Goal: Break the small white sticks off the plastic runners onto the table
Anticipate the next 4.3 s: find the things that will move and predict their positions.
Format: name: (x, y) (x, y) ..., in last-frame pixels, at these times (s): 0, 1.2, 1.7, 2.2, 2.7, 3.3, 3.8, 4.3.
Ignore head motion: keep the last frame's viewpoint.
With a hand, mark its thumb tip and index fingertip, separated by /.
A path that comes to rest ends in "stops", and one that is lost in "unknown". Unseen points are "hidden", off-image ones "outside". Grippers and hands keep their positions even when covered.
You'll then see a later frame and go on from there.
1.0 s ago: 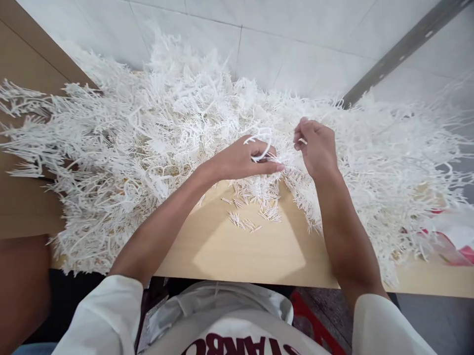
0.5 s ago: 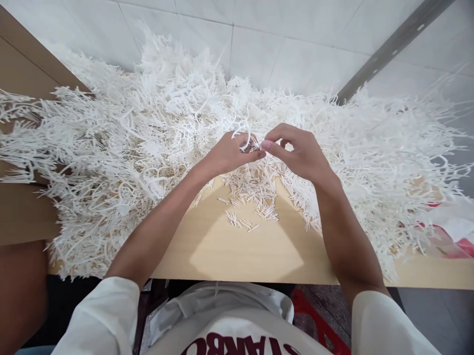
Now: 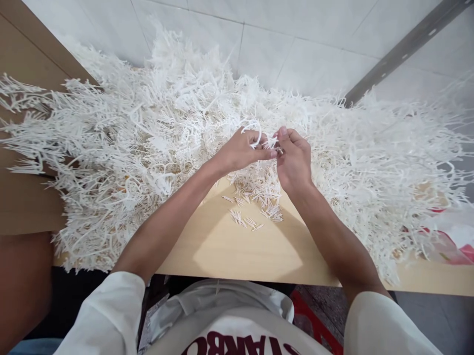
white branched plastic runner: (261, 140) (257, 138) (255, 135) (252, 141) (258, 141) (255, 137) (247, 136) (215, 111)
left hand: (280, 155)/(259, 154) (277, 152)/(264, 151) (277, 150)/(273, 151) (282, 154)/(265, 160) (279, 148)/(270, 160) (280, 143)/(262, 160) (270, 150)/(254, 157) (239, 109)/(227, 128)
right hand: (284, 123)/(279, 141) (276, 139)/(274, 146) (284, 126)/(279, 144) (317, 112)/(308, 114) (276, 141)/(273, 143) (279, 137)/(284, 136) (273, 161)/(274, 148) (284, 155)/(278, 136)

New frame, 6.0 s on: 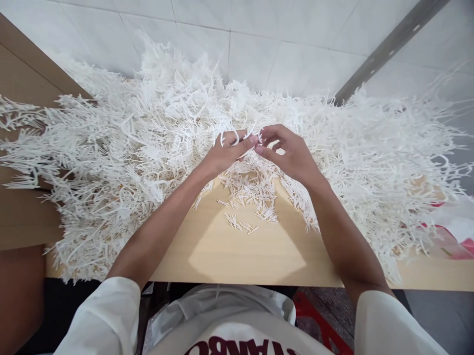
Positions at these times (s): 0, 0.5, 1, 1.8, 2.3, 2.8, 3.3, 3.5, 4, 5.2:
white branched plastic runner: (238, 137) (232, 133) (246, 143) (242, 145) (229, 135) (240, 146) (235, 140) (233, 138) (236, 142) (239, 145)
left hand: (262, 138)/(250, 151) (248, 126)/(248, 133) (265, 146)/(256, 144) (254, 153)/(251, 156) (250, 142)/(244, 146) (258, 159)/(248, 157) unknown
right hand: (257, 151)/(258, 137) (261, 143)/(264, 139) (262, 142)/(263, 137) (262, 144)/(256, 148) (291, 122)/(279, 118) (257, 153)/(266, 162) (283, 125)/(274, 140) (270, 129)/(262, 141) (253, 163)/(274, 176) (265, 166)/(275, 174)

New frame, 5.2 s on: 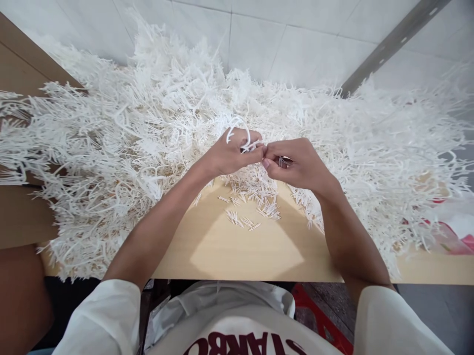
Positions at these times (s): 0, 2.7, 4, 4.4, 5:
white branched plastic runner: (243, 139) (224, 126) hidden (223, 119) (234, 126)
left hand: (263, 152)/(254, 158) (252, 132)/(240, 141) unknown
right hand: (269, 162)/(280, 169) (254, 185)/(266, 196) (266, 166)/(277, 170) (256, 168)/(256, 160) (255, 159)/(267, 174)

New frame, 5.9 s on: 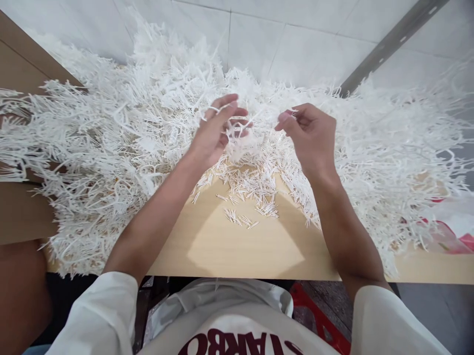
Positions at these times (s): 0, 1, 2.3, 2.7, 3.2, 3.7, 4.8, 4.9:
white branched plastic runner: (233, 126) (252, 138) (243, 153) (252, 145) (256, 157) (255, 159) (252, 146) (253, 146)
left hand: (239, 102)/(240, 104) (283, 147)/(268, 137) (242, 150)/(242, 156) (264, 148)/(259, 139) (250, 152)/(255, 155) (252, 155)/(253, 162) (260, 141)/(254, 147) (259, 142)/(253, 147)
right hand: (285, 115)/(277, 120) (265, 135)/(262, 131) (270, 173)/(280, 181) (269, 134)/(263, 140) (268, 154)/(275, 163) (273, 161)/(282, 168) (261, 133)/(265, 147) (258, 138)/(266, 149)

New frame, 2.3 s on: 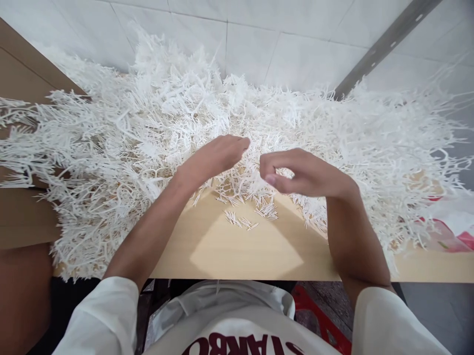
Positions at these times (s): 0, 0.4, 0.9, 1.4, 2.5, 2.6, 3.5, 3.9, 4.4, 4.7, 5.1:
white branched plastic runner: (241, 156) (250, 148) (254, 160) (253, 161) (250, 149) (250, 149) (232, 141) (246, 145) (250, 154) (235, 145) (245, 151)
left hand: (240, 153)/(240, 158) (261, 151)/(257, 142) (248, 155)/(252, 158) (250, 158)/(251, 164) (257, 144)/(252, 150) (257, 145)/(251, 150) (243, 127)/(232, 135) (262, 134)/(251, 141) (262, 145)/(247, 152) (242, 121)/(232, 134) (261, 136)/(244, 144)
right hand: (267, 175)/(277, 182) (266, 137)/(260, 143) (265, 157)/(273, 165) (271, 163)/(279, 170) (258, 136)/(263, 149) (255, 141)/(263, 152) (244, 178)/(257, 189) (264, 137)/(260, 142) (261, 159)/(273, 175) (267, 145)/(261, 157) (250, 152)/(255, 162)

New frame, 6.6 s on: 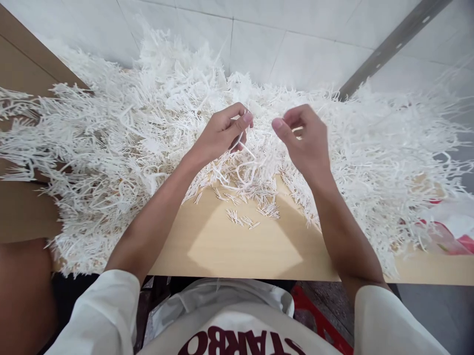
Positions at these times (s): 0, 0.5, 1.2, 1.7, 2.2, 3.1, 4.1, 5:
white branched plastic runner: (244, 154) (242, 148) (265, 147) (255, 126) (221, 124) (254, 142) (251, 144) (237, 132)
left hand: (255, 114)/(249, 129) (222, 87)/(224, 117) (263, 153)/(261, 135) (242, 111)/(242, 112) (213, 123)/(219, 130) (262, 141)/(259, 143) (260, 144)/(259, 147) (251, 128)/(247, 135)
right hand: (278, 125)/(272, 132) (273, 154)/(273, 154) (278, 127)/(274, 125) (268, 136)/(272, 120) (294, 113)/(286, 127) (265, 136)/(265, 132) (263, 140)/(263, 142) (274, 180)/(274, 182)

